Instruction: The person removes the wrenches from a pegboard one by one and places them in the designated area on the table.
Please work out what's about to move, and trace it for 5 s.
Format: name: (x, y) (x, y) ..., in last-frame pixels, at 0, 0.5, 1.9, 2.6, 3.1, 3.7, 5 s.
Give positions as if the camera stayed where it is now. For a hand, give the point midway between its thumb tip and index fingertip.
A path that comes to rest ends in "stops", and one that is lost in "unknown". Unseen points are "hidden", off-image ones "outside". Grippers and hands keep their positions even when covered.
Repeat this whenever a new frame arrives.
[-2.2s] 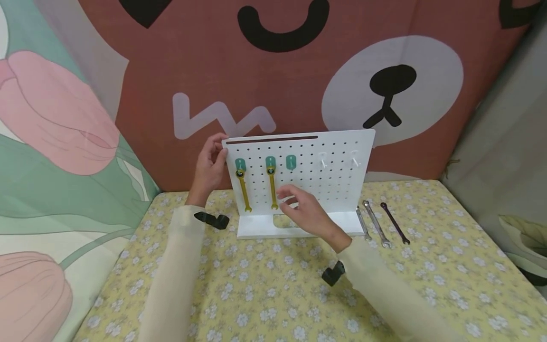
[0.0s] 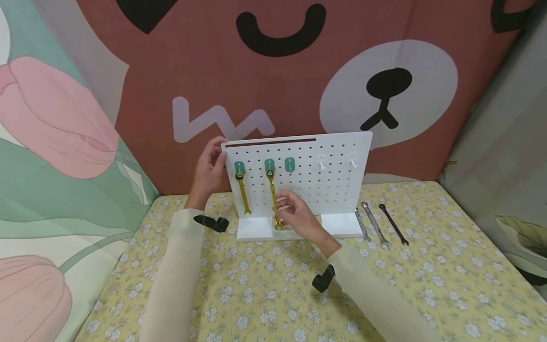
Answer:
gold combination wrench: (273, 199) (275, 199) (273, 202) (273, 200) (273, 201) (289, 203) (354, 212)
right hand: (278, 204) (278, 205) (277, 206) (276, 204) (276, 203) (292, 208) (357, 219)

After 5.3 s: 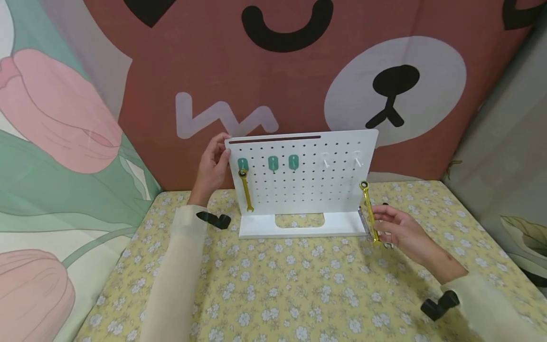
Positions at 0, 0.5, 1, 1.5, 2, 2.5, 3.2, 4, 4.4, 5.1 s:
gold combination wrench: (370, 211) (388, 212) (399, 216) (406, 220) (409, 222) stops
right hand: (374, 216) (391, 214) (401, 217) (408, 219) (412, 220) (414, 221) (416, 224) (372, 205) (328, 208) (285, 199)

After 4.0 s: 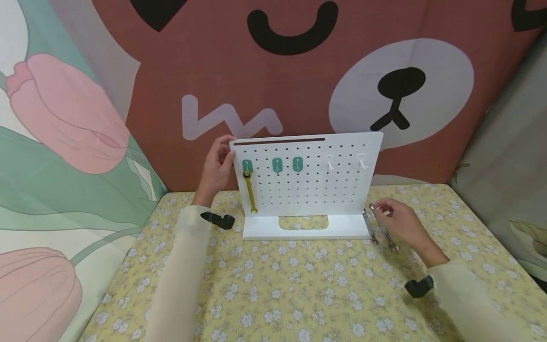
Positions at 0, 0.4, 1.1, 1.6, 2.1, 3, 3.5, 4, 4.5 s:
right hand: (376, 208) (332, 211) (288, 201) (270, 196) (262, 195) (250, 198) (249, 205) stops

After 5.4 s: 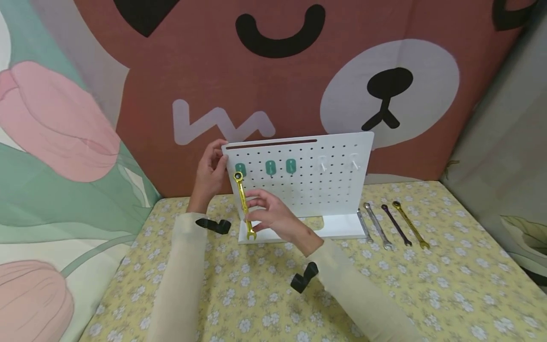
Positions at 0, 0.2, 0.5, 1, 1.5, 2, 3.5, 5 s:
gold combination wrench: (244, 205) (247, 206) (252, 207) (270, 215) (303, 229) (340, 240) (429, 221) hidden
right hand: (246, 204) (247, 204) (253, 206) (271, 216) (304, 230) (342, 240) (429, 217) unknown

